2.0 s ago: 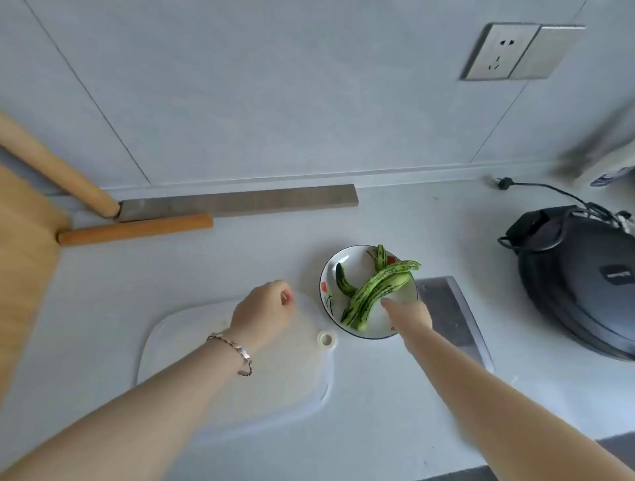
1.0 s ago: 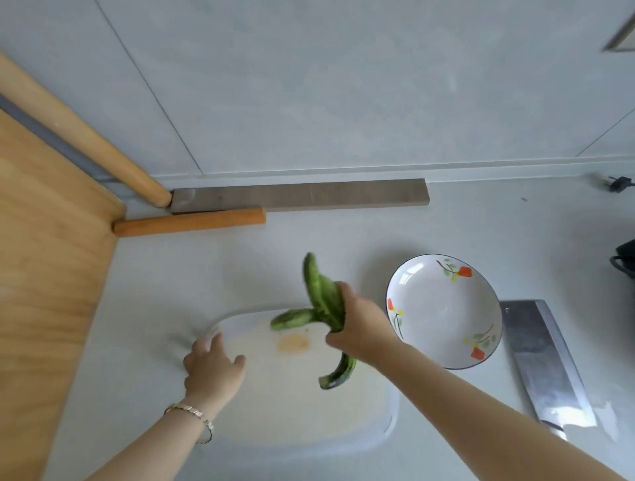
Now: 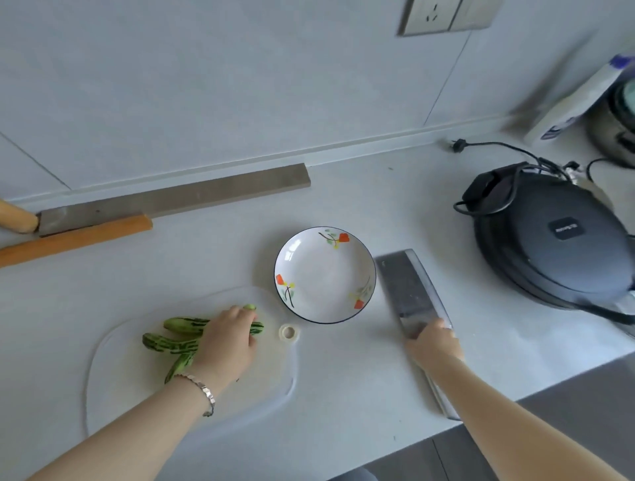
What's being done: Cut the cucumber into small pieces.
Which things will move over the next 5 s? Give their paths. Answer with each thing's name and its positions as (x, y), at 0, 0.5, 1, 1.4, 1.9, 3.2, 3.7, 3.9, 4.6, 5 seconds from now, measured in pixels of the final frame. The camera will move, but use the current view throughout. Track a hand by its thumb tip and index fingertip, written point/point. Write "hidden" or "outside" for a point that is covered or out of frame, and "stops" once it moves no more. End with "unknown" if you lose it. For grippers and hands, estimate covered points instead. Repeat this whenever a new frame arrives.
striped green cucumber: (198, 342) (204, 337) (209, 333) (155, 349) (125, 356) (187, 393) stops
hook-shaped striped cucumber: (186, 359) (232, 347) (236, 344) (178, 351) (156, 364) (132, 374) stops
slightly curved striped cucumber: (196, 325) (205, 324) (213, 321) (159, 337) (112, 365) (119, 367) stops
steel cleaver: (417, 298) (424, 309) (361, 251) (253, 278) (251, 286) (260, 323) (241, 329) (238, 333) stops
left hand: (239, 360)/(248, 334) (228, 333)/(232, 313) (225, 343)/(230, 302) (161, 359)/(154, 336) (141, 374)/(130, 354) (237, 402)/(234, 379) (234, 368)/(234, 358) stops
right hand: (415, 344)/(437, 330) (415, 360)/(419, 367) (360, 316)/(365, 320) (275, 349)/(274, 351) (276, 356)/(268, 357) (286, 342)/(301, 378) (270, 344)/(293, 376) (269, 345)/(294, 375) stops

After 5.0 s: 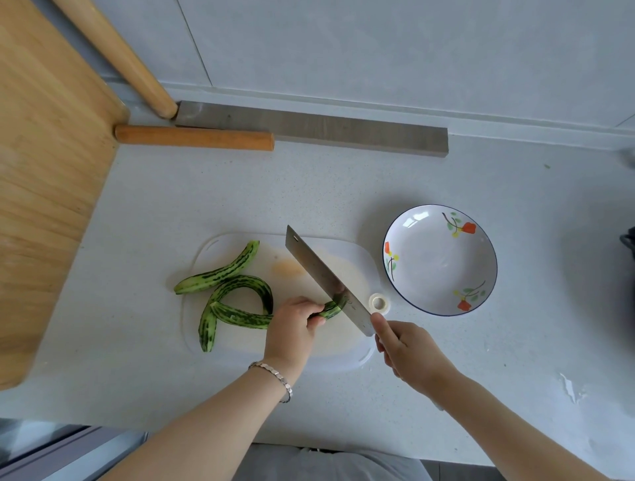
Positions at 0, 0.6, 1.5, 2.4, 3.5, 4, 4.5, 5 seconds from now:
steel cleaver: (332, 285) (335, 282) (333, 285) (332, 281) (324, 291) (326, 289) (316, 294) (311, 293)
left hand: (320, 315)/(321, 303) (320, 312)/(319, 300) (318, 317)/(317, 308) (317, 313)/(315, 303) (310, 321)/(312, 313) stops
right hand: (368, 314)/(385, 352) (368, 312)/(384, 350) (367, 314)/(384, 349) (371, 314)/(387, 349) (364, 318)/(385, 352) (362, 315)/(381, 350) (358, 321)/(382, 350) (355, 322)/(382, 350)

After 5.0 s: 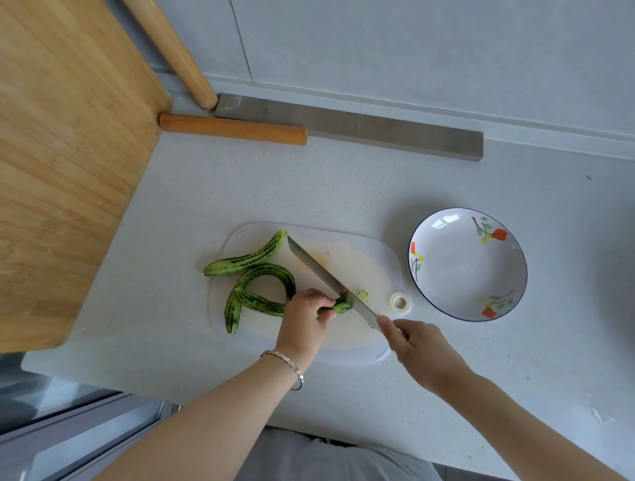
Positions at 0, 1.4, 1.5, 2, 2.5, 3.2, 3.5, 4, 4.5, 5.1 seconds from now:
left hand: (331, 309)/(332, 301) (327, 310)/(327, 300) (326, 310)/(326, 301) (326, 311)/(325, 305) (320, 311)/(323, 306) (320, 309)/(321, 303) (320, 312)/(322, 308) (319, 310)/(320, 304) (321, 312)/(322, 308) (323, 311)/(323, 308)
right hand: (377, 317)/(403, 347) (368, 317)/(388, 351) (373, 314)/(388, 351) (365, 314)/(386, 346) (375, 311)/(389, 350) (374, 311)/(388, 351) (364, 316)/(384, 350) (374, 315)/(387, 354) (358, 319)/(375, 354) (366, 319)/(387, 354)

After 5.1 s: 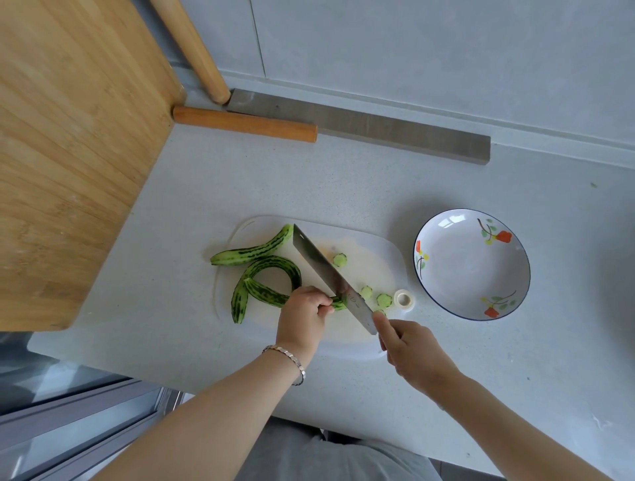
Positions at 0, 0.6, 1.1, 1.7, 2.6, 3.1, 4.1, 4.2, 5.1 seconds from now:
striped green cucumber: (289, 301) (298, 305) (299, 309) (298, 309) (297, 307) (296, 308) (319, 308) stops
steel cleaver: (336, 282) (351, 276) (345, 282) (340, 285) (346, 286) (337, 285) (353, 292) (351, 290) (342, 318)
left hand: (327, 305)/(327, 302) (323, 320)/(326, 318) (324, 334)/(330, 320) (324, 331)/(330, 320) (325, 318)/(327, 316) (325, 330)/(329, 321) (364, 293)/(357, 242) (364, 308)/(362, 250) (354, 265)/(350, 226)
right hand: (372, 313)/(391, 348) (383, 307)/(395, 347) (383, 309)/(402, 347) (373, 316)/(392, 350) (378, 317)/(392, 355) (370, 318)/(390, 351) (379, 318)/(409, 319) (381, 318)/(409, 318) (395, 319)/(423, 340)

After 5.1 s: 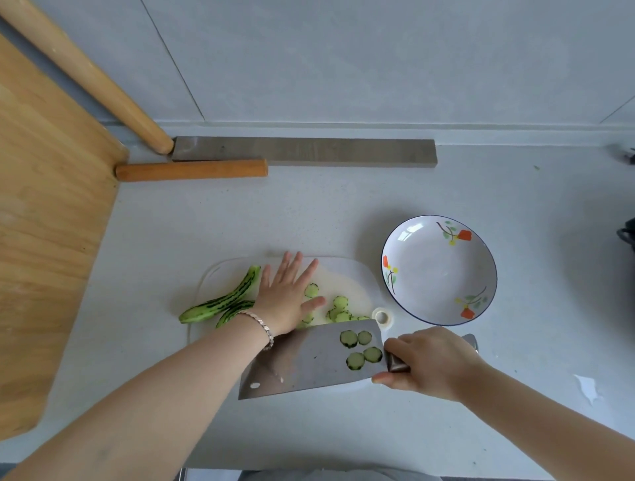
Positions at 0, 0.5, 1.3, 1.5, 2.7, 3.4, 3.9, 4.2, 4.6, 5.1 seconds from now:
striped green cucumber: (294, 352) (294, 352) hidden hidden (270, 350) (287, 342) (266, 356) (281, 350) stops
steel cleaver: (319, 357) (325, 332) (322, 352) (317, 362) (352, 329) (341, 290) (317, 313) (336, 299) (316, 309) (314, 314)
left hand: (326, 295)/(315, 255) (372, 353)/(369, 290) (346, 308)/(336, 260) (367, 325)/(351, 264) (275, 392)/(286, 362) (311, 340)/(312, 312) (282, 391)/(291, 361) (302, 378)/(306, 355) (314, 339)/(311, 330) (313, 343)/(310, 337)
right hand: (370, 350)/(404, 361) (368, 335)/(399, 336) (371, 351)/(403, 360) (358, 349)/(391, 352) (394, 347)/(415, 382) (381, 315)/(397, 350) (355, 328)/(377, 362) (371, 318)/(391, 359) (350, 324)/(374, 365) (346, 328)/(371, 367)

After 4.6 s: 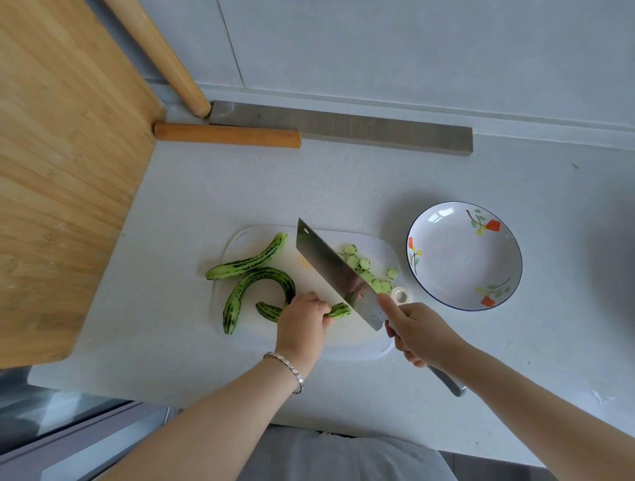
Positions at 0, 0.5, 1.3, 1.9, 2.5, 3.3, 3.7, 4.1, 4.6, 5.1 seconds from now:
steel cleaver: (342, 277) (339, 282) (334, 279) (334, 277) (332, 285) (333, 285) (333, 284) (333, 285) (326, 287) (336, 281)
left hand: (333, 308)/(330, 300) (333, 312)/(329, 307) (332, 313)/(327, 308) (318, 336)/(325, 328) (320, 332)/(325, 325) (323, 332)/(327, 325) (321, 335)/(327, 327) (321, 333)/(325, 325) (322, 336)/(326, 327) (328, 332)/(329, 325)
right hand: (374, 294)/(394, 335) (369, 298)/(390, 337) (370, 303)/(388, 341) (368, 303)/(383, 342) (363, 316)/(381, 349) (368, 316)/(387, 350) (369, 314)/(386, 349) (367, 315)/(384, 349) (360, 315)/(379, 346) (373, 309)/(389, 345)

